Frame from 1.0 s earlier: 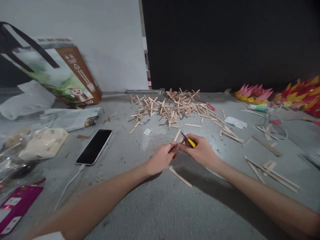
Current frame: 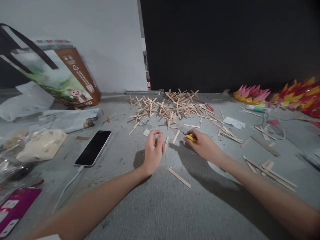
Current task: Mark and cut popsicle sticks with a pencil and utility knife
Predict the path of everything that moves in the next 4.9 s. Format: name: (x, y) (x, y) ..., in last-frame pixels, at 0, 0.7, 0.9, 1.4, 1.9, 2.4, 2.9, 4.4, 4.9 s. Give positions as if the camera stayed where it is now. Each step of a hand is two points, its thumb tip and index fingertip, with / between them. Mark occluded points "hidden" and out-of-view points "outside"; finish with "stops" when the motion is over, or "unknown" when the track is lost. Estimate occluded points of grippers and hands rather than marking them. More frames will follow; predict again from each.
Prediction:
yellow utility knife: (190, 137) (198, 136) stops
pink pencil: hidden (208, 157) (200, 151) (202, 146) (210, 156) (196, 164) (197, 165) (199, 146) (198, 146)
wooden popsicle stick: (176, 137) (177, 140) (176, 142) (174, 147) stops
short wooden popsicle stick piece: (166, 143) hidden hidden hidden (167, 150) stops
left hand: (162, 134)/(162, 135) (169, 147)/(179, 143) (168, 146)/(178, 143) (175, 147)/(179, 144) (176, 152)/(177, 141) (176, 152)/(177, 140) (178, 154)/(177, 138) (178, 155)/(176, 138) (178, 157)/(176, 138)
right hand: (185, 139)/(188, 138) (178, 174)/(181, 171) (196, 155)/(197, 155) (205, 149)/(196, 143) (203, 150)/(198, 146) (196, 151)/(197, 155) (193, 152)/(188, 151) (182, 146)/(185, 149) (181, 147)/(185, 149)

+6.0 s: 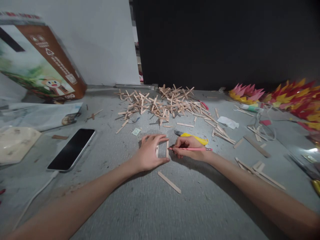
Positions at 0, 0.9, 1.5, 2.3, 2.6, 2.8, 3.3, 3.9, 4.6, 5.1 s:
pink pencil: (190, 149) (190, 149) (190, 149) (191, 149) (195, 148) (197, 147) (191, 152) stops
left hand: (169, 161)/(168, 138) (169, 161)/(167, 139) (170, 161)/(168, 139) (169, 161)/(168, 138) (172, 158)/(171, 146) (165, 149)/(170, 147) (172, 160)/(171, 148) stops
right hand: (173, 150)/(178, 151) (173, 150)/(178, 151) (173, 150)/(178, 151) (173, 150)/(178, 151) (176, 146)/(181, 148) (178, 143)/(179, 144) (174, 152)/(178, 155) stops

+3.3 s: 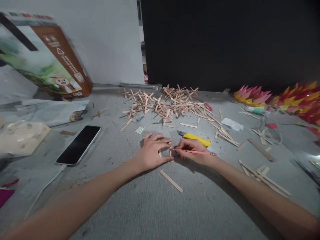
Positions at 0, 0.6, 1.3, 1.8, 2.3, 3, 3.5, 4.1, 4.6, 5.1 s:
left hand: (175, 159)/(174, 148) (174, 160)/(174, 147) (174, 160)/(173, 146) (174, 160)/(173, 147) (174, 160)/(173, 147) (169, 150)/(168, 151) stops

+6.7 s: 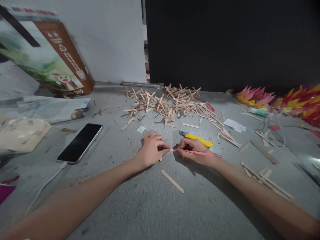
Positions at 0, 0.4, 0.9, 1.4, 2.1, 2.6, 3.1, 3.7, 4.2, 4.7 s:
pink pencil: (197, 153) (197, 152) (197, 153) (197, 153) (197, 153) (197, 153) (199, 152) (196, 157) (196, 157) (199, 163)
wooden popsicle stick: (171, 150) (172, 150) (171, 150) (171, 149) (171, 150) (172, 149) (172, 151) (175, 156) stops
short wooden popsicle stick piece: (161, 159) (161, 159) (161, 159) (161, 159) (161, 159) (161, 159) (161, 159) (160, 148) (159, 139) (159, 140)
left hand: (170, 150)/(169, 151) (170, 150)/(169, 151) (170, 149)/(169, 151) (170, 150)/(169, 151) (170, 150)/(169, 151) (170, 150)/(169, 151) (170, 150)/(170, 151) (174, 155)/(171, 149) (179, 162)/(176, 145) (182, 169)/(179, 153)
right hand: (178, 152)/(183, 153) (178, 152)/(183, 153) (177, 152)/(183, 153) (177, 152)/(182, 153) (177, 152)/(182, 153) (177, 152)/(182, 153) (179, 148)/(182, 150) (196, 143)/(187, 139) (198, 143)/(196, 138) (193, 150)/(186, 147)

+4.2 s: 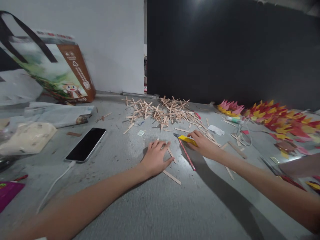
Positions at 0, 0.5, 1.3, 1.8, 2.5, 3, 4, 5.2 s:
left hand: (174, 158)/(171, 145) (176, 164)/(173, 152) (176, 163)/(173, 147) unknown
right hand: (188, 143)/(187, 139) (185, 150)/(179, 147) (178, 154)/(178, 155) (175, 154)/(180, 157) (175, 155)/(180, 157) (175, 155)/(180, 157) (175, 155)/(180, 157) (178, 152)/(182, 155)

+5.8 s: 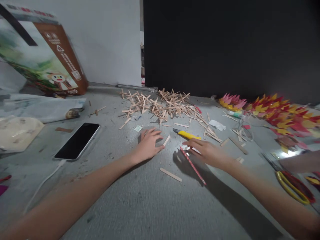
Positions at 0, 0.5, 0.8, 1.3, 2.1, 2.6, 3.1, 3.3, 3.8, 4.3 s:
yellow utility knife: (187, 135) (187, 135) (190, 145) (185, 155) (184, 156) (184, 155) (182, 154) (177, 152) (170, 151) (184, 143)
wooden popsicle stick: (166, 141) (171, 150) (169, 152) (171, 153) (171, 154) (171, 154) (171, 154) (171, 154) (171, 154) (169, 133)
left hand: (165, 146)/(164, 139) (165, 147)/(167, 150) (166, 144)/(167, 141) (166, 146)/(164, 134) (166, 146)/(163, 135) (166, 146)/(163, 136) (166, 146)/(163, 136) (166, 146)/(162, 136) (165, 144)/(162, 136) (154, 136)/(158, 126)
right hand: (191, 150)/(183, 146) (190, 137)/(189, 139) (190, 147)/(190, 148) (187, 156)/(177, 150) (187, 156)/(176, 150) (187, 156)/(177, 151) (187, 155)/(175, 151) (180, 153)/(178, 152) (177, 149)/(176, 151) (186, 146)/(181, 135)

